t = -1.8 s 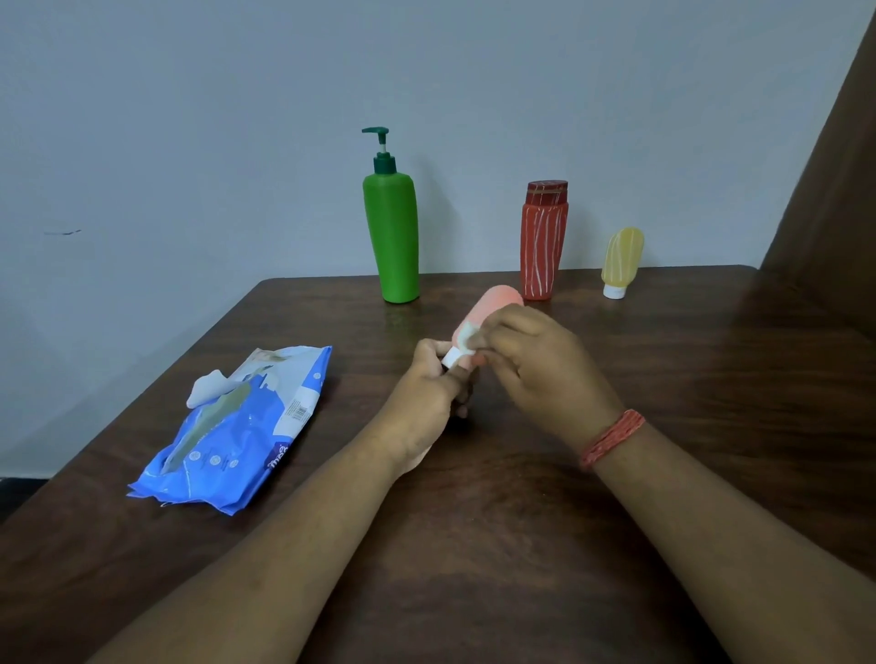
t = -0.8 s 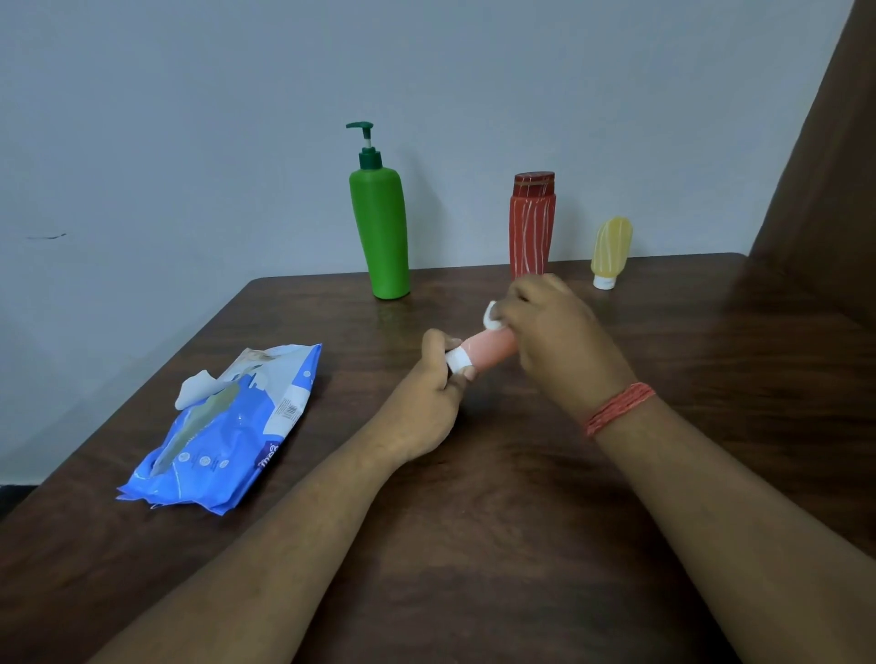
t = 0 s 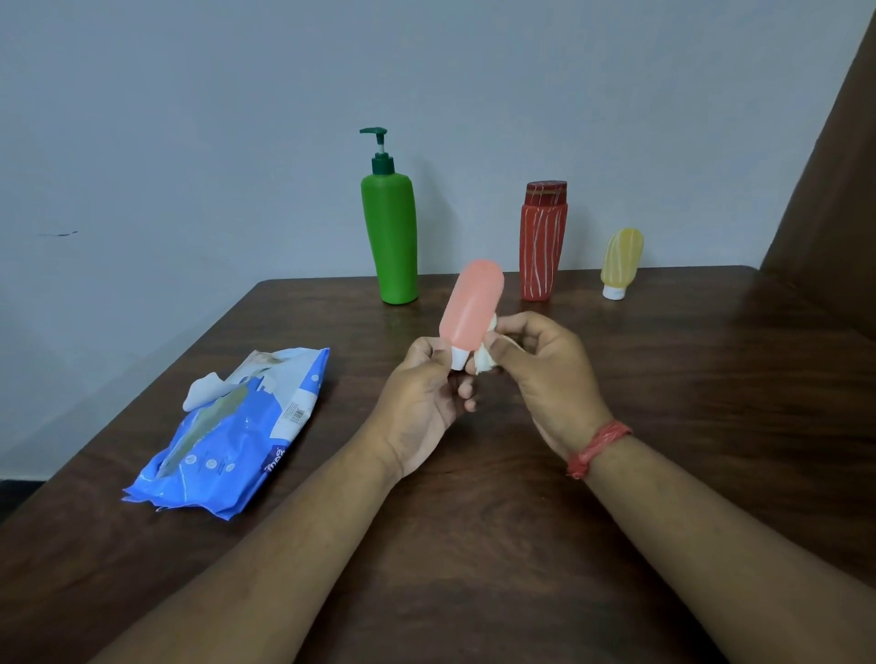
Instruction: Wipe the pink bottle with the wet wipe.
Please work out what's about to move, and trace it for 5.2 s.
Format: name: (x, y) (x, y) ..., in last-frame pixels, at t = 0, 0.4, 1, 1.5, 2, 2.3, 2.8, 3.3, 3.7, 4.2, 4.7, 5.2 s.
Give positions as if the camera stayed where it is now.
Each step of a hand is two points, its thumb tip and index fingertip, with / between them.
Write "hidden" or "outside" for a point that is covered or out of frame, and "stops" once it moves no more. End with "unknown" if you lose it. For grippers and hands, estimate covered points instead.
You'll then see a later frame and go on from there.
small pink bottle: (471, 309) (477, 312) (457, 317) (495, 342) (482, 323) (491, 333) (495, 338) (487, 342) (492, 332) stops
white wet wipe: (485, 355) (503, 339) (483, 355) (537, 319) (499, 344) (524, 326) (541, 317) (504, 331) (538, 315) (541, 315) (542, 313) (533, 316)
left hand: (453, 350)/(459, 344) (463, 352)/(469, 353) (448, 349)/(452, 346) (471, 350)/(471, 362) (457, 350)/(453, 361) (465, 353)/(462, 367) (462, 353)/(459, 366) (464, 346)/(464, 366) (454, 343)/(457, 361) (452, 345)/(459, 359) (452, 350)/(456, 363) (454, 347)/(461, 359)
right hand: (489, 339)/(484, 332) (505, 323)/(502, 317) (471, 361)/(468, 355) (529, 307)/(531, 311) (497, 340)/(494, 335) (517, 326)/(516, 322) (535, 316)/(532, 307) (503, 335)/(495, 323) (534, 319)/(530, 307) (539, 312)/(537, 303) (538, 311)/(537, 302) (530, 320)/(526, 311)

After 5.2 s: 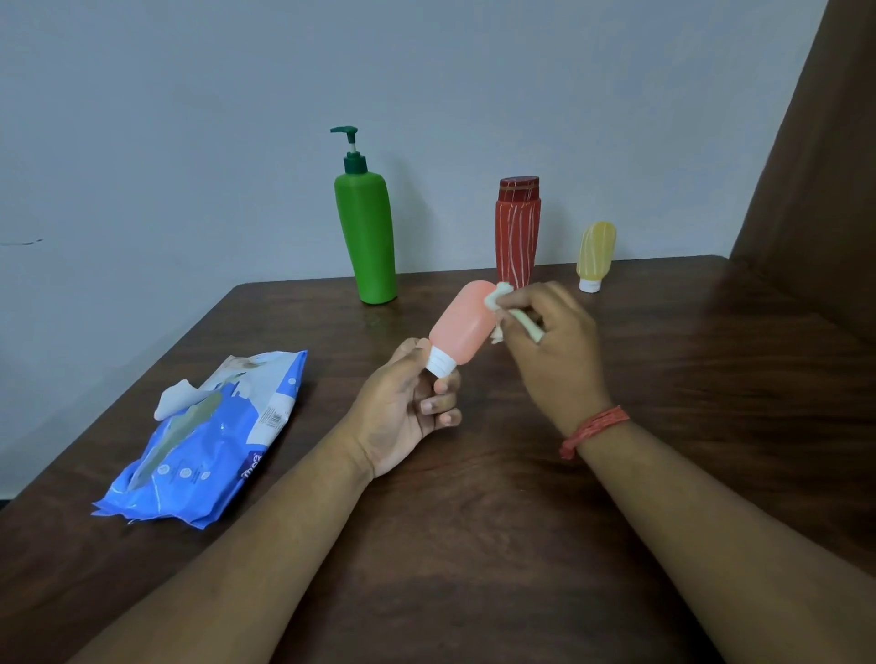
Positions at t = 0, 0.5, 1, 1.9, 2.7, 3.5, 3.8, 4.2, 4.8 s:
small pink bottle: (463, 326) (460, 324) (459, 319) (469, 340) (490, 372) (447, 317) (449, 310) (456, 307) (442, 308)
white wet wipe: (506, 311) (502, 306) (493, 315) (496, 313) (473, 347) (502, 310) (480, 331) (487, 339) (474, 339)
left hand: (429, 345)/(437, 356) (430, 344)/(436, 354) (430, 340)/(434, 353) (442, 356)/(437, 349) (445, 383)/(465, 373) (417, 344)/(401, 322) (426, 340)/(413, 332) (432, 342)/(462, 342) (429, 339)/(452, 342)
right hand: (503, 316)/(500, 306) (498, 315)/(496, 304) (491, 321)/(484, 314) (519, 324)/(500, 307) (482, 341)/(461, 335) (497, 314)/(499, 300) (476, 329)/(480, 321) (479, 325)/(481, 317) (469, 331)/(470, 323)

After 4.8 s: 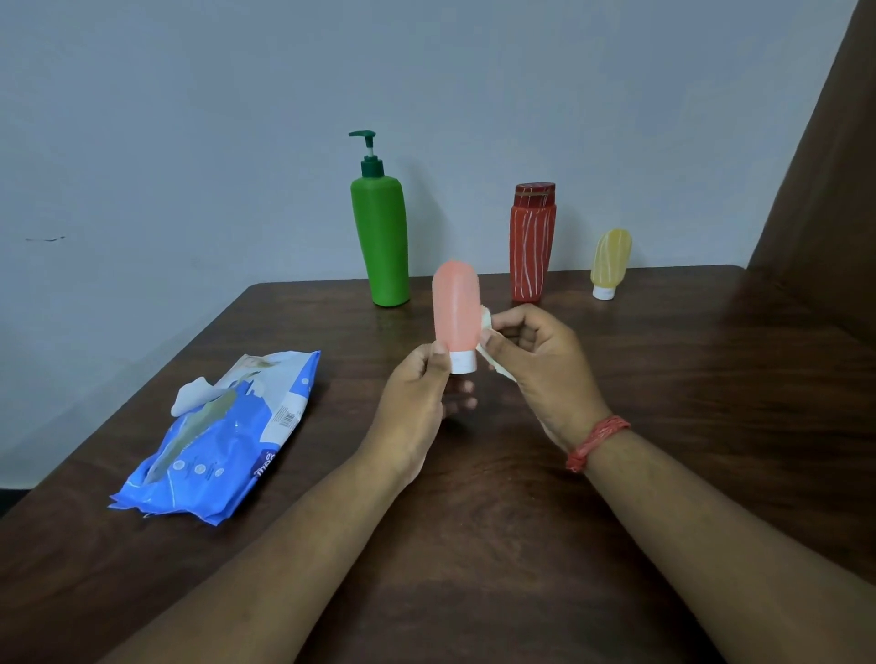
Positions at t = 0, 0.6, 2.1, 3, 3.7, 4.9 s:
small pink bottle: (457, 312) (412, 324) (417, 324) (435, 351) (448, 342) (456, 265)
white wet wipe: (489, 344) (478, 345) (453, 346) (521, 338) (533, 331) (536, 326)
left hand: (443, 342)/(466, 346) (449, 337)/(447, 335) (438, 330)/(456, 334) (459, 381)/(434, 357) (468, 382)/(422, 353) (467, 298)/(436, 275)
right hand: (483, 336)/(485, 328) (476, 345)/(474, 344) (456, 363)/(458, 363) (520, 330)/(524, 335) (530, 311)/(535, 321) (539, 304)/(540, 316)

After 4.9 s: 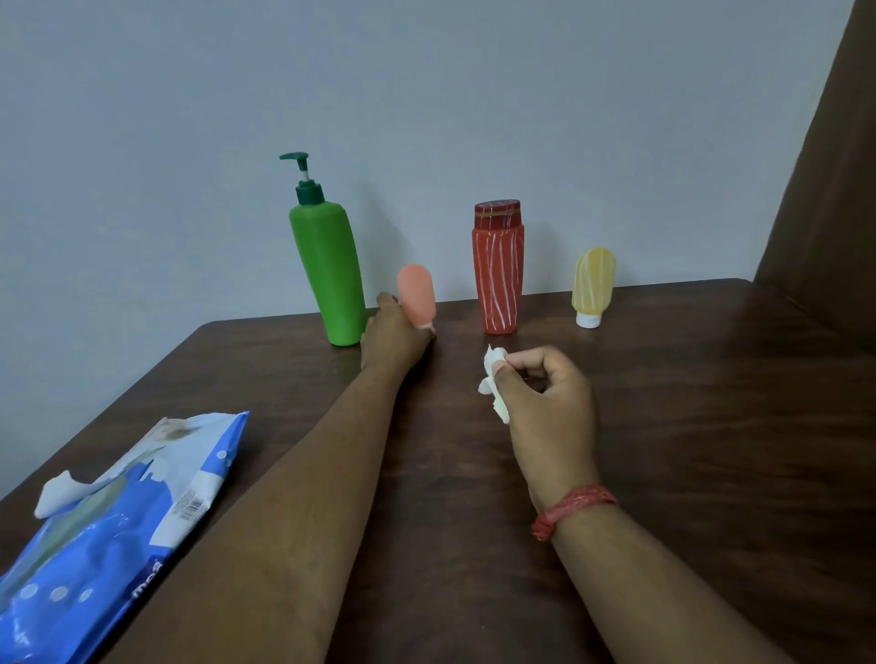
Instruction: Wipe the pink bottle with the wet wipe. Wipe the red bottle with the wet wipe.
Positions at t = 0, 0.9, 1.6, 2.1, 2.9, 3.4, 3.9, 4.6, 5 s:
red bottle: (498, 267) (498, 267) (499, 265) (479, 321) (449, 403) (429, 395) (449, 405) (463, 409) (464, 406)
white wet wipe: (494, 379) (506, 375) (521, 366) (521, 365) (519, 331) (471, 359) (487, 322) (516, 303) (515, 293)
left hand: (433, 332)/(397, 307) (475, 345)/(454, 336) (512, 324)/(477, 289) (482, 378)/(471, 354) (456, 478)/(440, 406) (446, 461)/(431, 403) (454, 478)/(439, 411) (458, 481)/(446, 419) (453, 475)/(440, 423)
right hand: (497, 351)/(499, 367) (514, 353)/(515, 355) (529, 348)/(532, 350) (524, 341)/(527, 354) (519, 329)/(515, 315) (475, 371)/(473, 360) (503, 344)/(492, 326) (524, 333)/(522, 294) (526, 330)/(523, 284)

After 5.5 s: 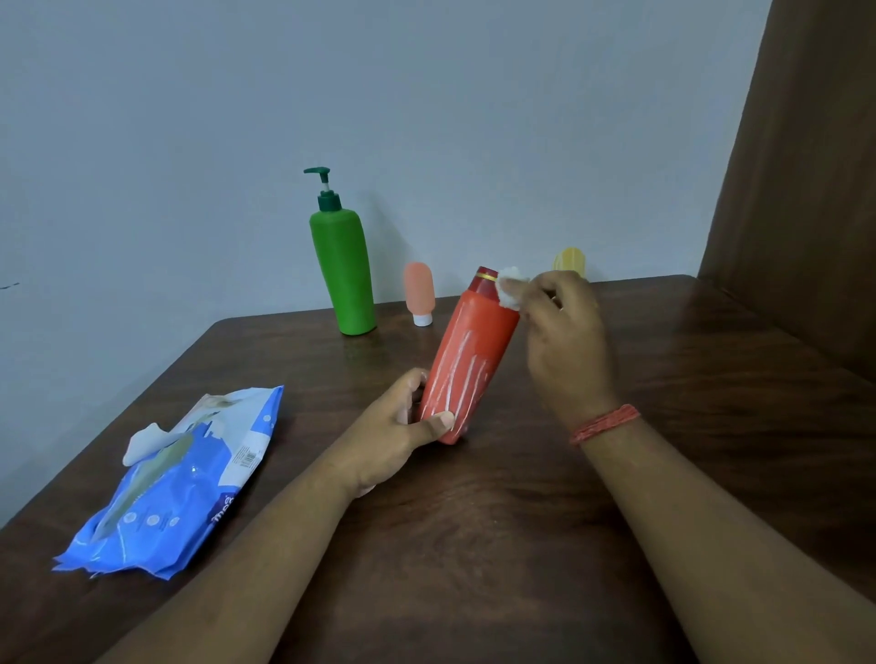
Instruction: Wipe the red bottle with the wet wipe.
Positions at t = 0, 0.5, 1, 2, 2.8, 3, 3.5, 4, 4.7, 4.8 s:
red bottle: (469, 356) (455, 353) (447, 348) (422, 336) (455, 353) (442, 346) (466, 361) (479, 334) (452, 338) (446, 338)
white wet wipe: (509, 286) (495, 302) (475, 314) (443, 356) (483, 320) (442, 361) (488, 305) (436, 364) (443, 358) (456, 339)
left hand: (458, 417)/(449, 383) (455, 416)/(446, 376) (444, 402)/(442, 372) (429, 382)/(430, 366) (454, 406)/(441, 379) (444, 399)/(435, 371) (458, 410)/(445, 376) (452, 403)/(441, 373) (437, 388)/(430, 372) (435, 387)/(427, 369)
right hand: (528, 301)/(518, 289) (514, 319)/(497, 295) (490, 335)/(472, 309) (464, 365)/(443, 349) (496, 330)/(482, 309) (462, 365)/(445, 356) (509, 321)/(492, 300) (473, 394)/(441, 363) (469, 375)/(448, 354) (478, 356)/(461, 337)

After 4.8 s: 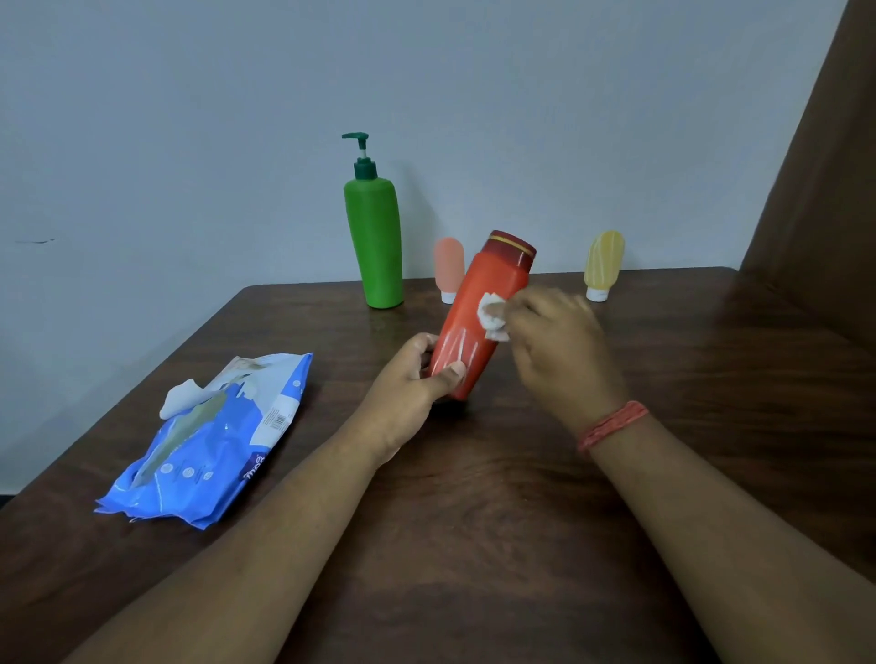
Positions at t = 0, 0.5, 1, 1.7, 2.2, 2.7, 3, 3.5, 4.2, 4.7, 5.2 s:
red bottle: (482, 314) (470, 313) (461, 311) (470, 314) (478, 315) (480, 315) (473, 307) (451, 306) (450, 307) (451, 307) (479, 320)
white wet wipe: (493, 316) (464, 360) (473, 348) (474, 343) (456, 348) (453, 349) (438, 380) (454, 354) (450, 360) (442, 377) (523, 301)
left hand: (469, 362)/(460, 345) (459, 367)/(456, 352) (448, 356)/(456, 350) (456, 344)/(452, 344) (431, 329)/(459, 340) (408, 318)/(459, 341) (411, 324)/(460, 340) (416, 330)/(447, 330) (411, 328)/(444, 328) (407, 328)/(443, 330) (438, 338)/(465, 346)
right hand: (514, 334)/(498, 314) (479, 369)/(463, 353) (486, 357)/(473, 342) (486, 348)/(474, 329) (484, 368)/(456, 342) (480, 365)/(444, 338) (465, 384)/(426, 379) (481, 367)/(457, 353) (474, 361)/(452, 360) (463, 378)/(446, 383) (536, 307)/(520, 282)

